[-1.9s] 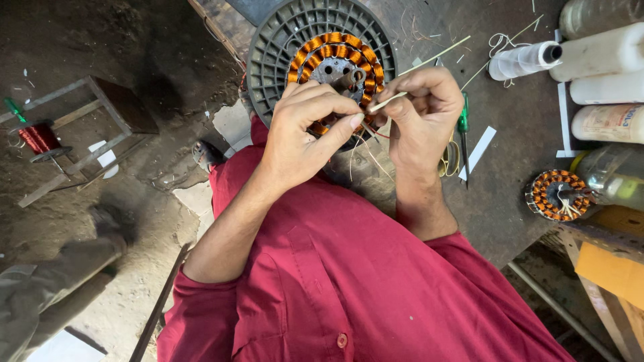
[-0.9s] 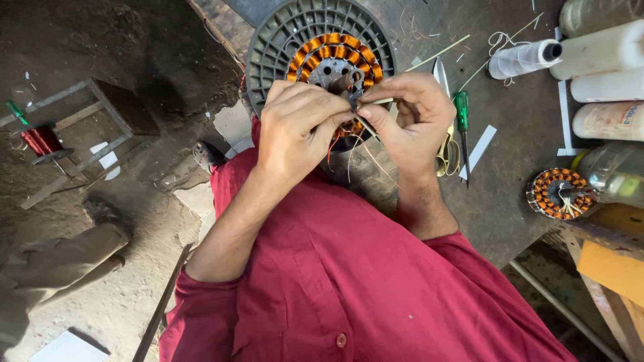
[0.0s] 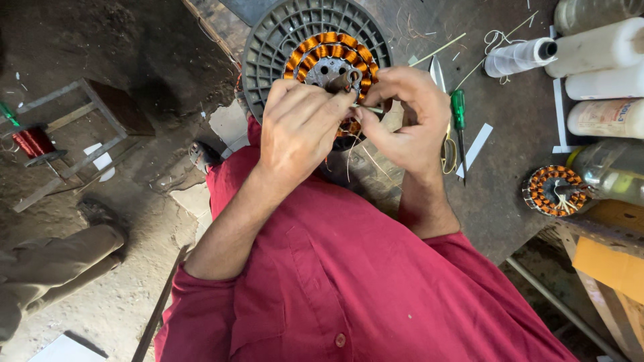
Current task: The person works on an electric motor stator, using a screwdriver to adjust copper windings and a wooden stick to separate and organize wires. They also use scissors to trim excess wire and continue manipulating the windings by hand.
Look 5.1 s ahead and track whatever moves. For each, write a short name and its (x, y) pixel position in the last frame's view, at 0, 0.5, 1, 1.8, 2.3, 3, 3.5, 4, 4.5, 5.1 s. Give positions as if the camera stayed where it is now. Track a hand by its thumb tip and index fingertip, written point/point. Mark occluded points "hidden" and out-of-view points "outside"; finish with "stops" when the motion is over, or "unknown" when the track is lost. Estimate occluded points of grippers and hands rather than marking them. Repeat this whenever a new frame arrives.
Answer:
copper-wound motor stator with lead wires: (331, 80) (333, 80) (328, 78) (332, 78) (334, 77) (338, 81) (340, 82) (342, 77) (341, 78) (340, 65)
short cream insulating sleeve: (366, 108) (364, 109) (354, 107) (336, 104) (336, 104) (336, 104) hidden hidden hidden hidden
left hand: (342, 111)/(349, 96) (348, 111)/(348, 103) (353, 126)/(352, 111) (360, 151)/(355, 145) (331, 161)/(326, 147) (307, 95)/(296, 97) (343, 104)/(338, 96) (340, 101)/(345, 92) (348, 113)/(348, 111) (353, 107)/(352, 105)
right hand: (363, 109)/(380, 77) (395, 109)/(432, 72) (386, 121)/(430, 94) (350, 141)/(347, 121) (385, 133)/(385, 122) (391, 103)/(381, 100) (381, 94)/(375, 89) (374, 109)/(372, 104) (418, 86)/(424, 86) (397, 296)/(424, 296)

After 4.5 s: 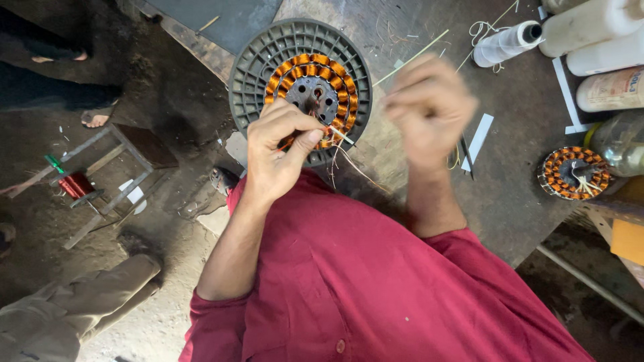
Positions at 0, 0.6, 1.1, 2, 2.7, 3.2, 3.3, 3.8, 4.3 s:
copper-wound motor stator with lead wires: (311, 101) (308, 89) (305, 97) (300, 96) (300, 99) (297, 100) (298, 101) stops
short cream insulating sleeve: hidden hidden (395, 128) (356, 114) (354, 115) (342, 122) (346, 121) (340, 120) (323, 121)
left hand: (323, 131)/(322, 129) (326, 125)/(325, 123) (326, 132)/(325, 128) (326, 132)/(325, 129) (335, 142)/(324, 131) (337, 142)/(313, 128) (330, 146)/(311, 125) (323, 132)/(318, 120) (315, 131)/(310, 123)
right hand: (381, 99)/(386, 98) (365, 303)/(389, 301) (387, 122)/(399, 103) (357, 120)/(372, 99) (354, 120)/(368, 103) (342, 127)/(358, 111) (344, 123)/(362, 109) (338, 122)/(355, 99) (373, 109)/(392, 91)

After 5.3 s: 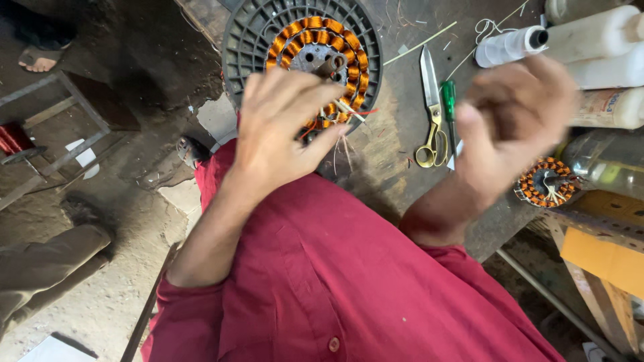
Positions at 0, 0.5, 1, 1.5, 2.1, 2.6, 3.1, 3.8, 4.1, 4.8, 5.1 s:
copper-wound motor stator with lead wires: (317, 70) (332, 52) (319, 62) (319, 61) (315, 61) (314, 62) (314, 65) (314, 66) (315, 66) (332, 61) (344, 60)
short cream insulating sleeve: hidden hidden (399, 73) (403, 75) (394, 81) (379, 92) (365, 91) (354, 91) (348, 93) (336, 80) (336, 80)
left hand: (342, 125)/(335, 96) (325, 93)/(320, 90) (350, 109)/(343, 102) (351, 110)/(344, 104) (352, 111)/(344, 104) (352, 107)/(341, 99) (354, 114)/(339, 98) (334, 101)/(328, 87) (329, 100)/(328, 93) (340, 128)/(342, 122) (351, 116)/(351, 110)
right hand: (466, 106)/(535, 73) (428, 252)/(449, 249) (411, 73)/(430, 44) (414, 73)/(426, 60) (402, 83)/(420, 68) (382, 89)/(401, 74) (366, 92)/(390, 67) (352, 95)/(383, 53) (373, 87)/(402, 45) (361, 131)/(353, 117) (390, 124)/(397, 109)

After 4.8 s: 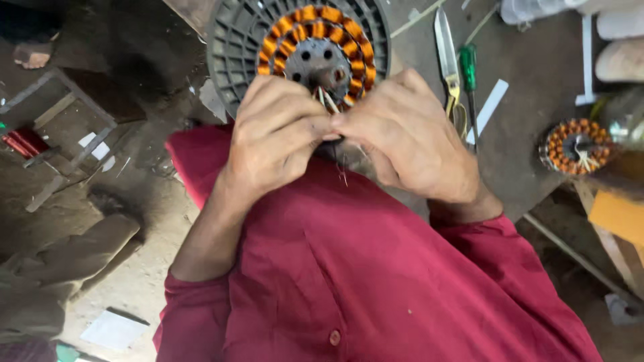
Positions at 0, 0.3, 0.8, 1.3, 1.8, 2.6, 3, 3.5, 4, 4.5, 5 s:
copper-wound motor stator with lead wires: (316, 63) (331, 60) (332, 64) (330, 62) (330, 53) (328, 57) (320, 61) (327, 55) (332, 53) (329, 60) (322, 60)
short cream insulating sleeve: (330, 102) (330, 102) (367, 101) (358, 82) (357, 77) hidden hidden (347, 85) stops
left hand: (330, 131)/(330, 125) (342, 117)/(341, 112) (331, 120)/(315, 119) (335, 120)/(337, 108) (336, 137)/(369, 112) (377, 112)/(384, 97) (373, 117)/(380, 101) (378, 126)/(386, 111) (377, 125)/(388, 113) (373, 124)/(387, 113) (379, 125)/(383, 113)
right hand: (351, 133)/(339, 121) (382, 124)/(386, 110) (385, 138)/(391, 104) (383, 85)/(372, 82) (389, 84)/(377, 81) (389, 104)/(385, 98) (379, 127)/(382, 107) (391, 130)/(401, 124) (399, 118)/(406, 120) (389, 105)/(391, 110) (369, 131)/(374, 129)

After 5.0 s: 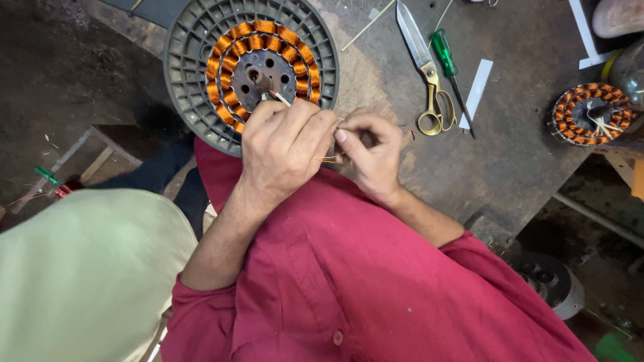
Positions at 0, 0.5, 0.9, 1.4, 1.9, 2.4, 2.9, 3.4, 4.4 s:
short cream insulating sleeve: (261, 104) (261, 104) (261, 104) (261, 104) (261, 104) (261, 104) hidden hidden (244, 112)
left hand: (333, 127)/(331, 116) (329, 127)/(330, 118) (328, 126)/(329, 118) (323, 134)/(332, 119) (242, 234)/(243, 240) (362, 175)/(373, 161) (324, 129)/(330, 115) (331, 125)/(330, 118) (227, 155)/(231, 157)
right hand: (337, 131)/(341, 128) (354, 119)/(362, 118) (357, 102)/(368, 79) (345, 120)/(344, 122) (348, 121)/(347, 125) (349, 105)/(347, 110) (345, 114)/(343, 116) (344, 110)/(353, 109) (346, 115)/(346, 122)

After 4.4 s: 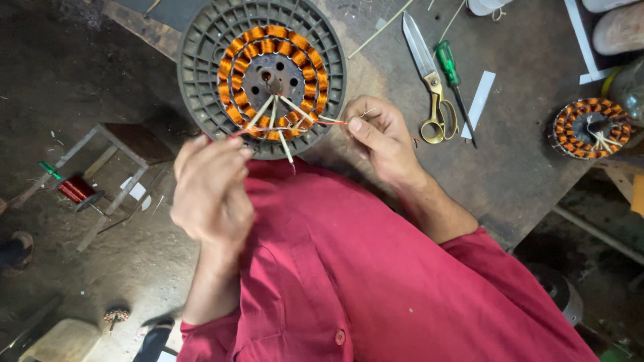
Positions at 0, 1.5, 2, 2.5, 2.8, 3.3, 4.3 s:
left hand: (239, 155)/(243, 156) (337, 131)/(342, 118) (336, 138)/(345, 124) (337, 136)/(345, 124) (336, 132)/(344, 122) (338, 137)/(345, 125) (339, 139)/(343, 129)
right hand: (354, 121)/(353, 128) (364, 116)/(377, 109) (349, 144)/(350, 135) (354, 125)/(351, 129) (362, 122)/(371, 107) (345, 148)/(349, 135) (359, 128)/(363, 126)

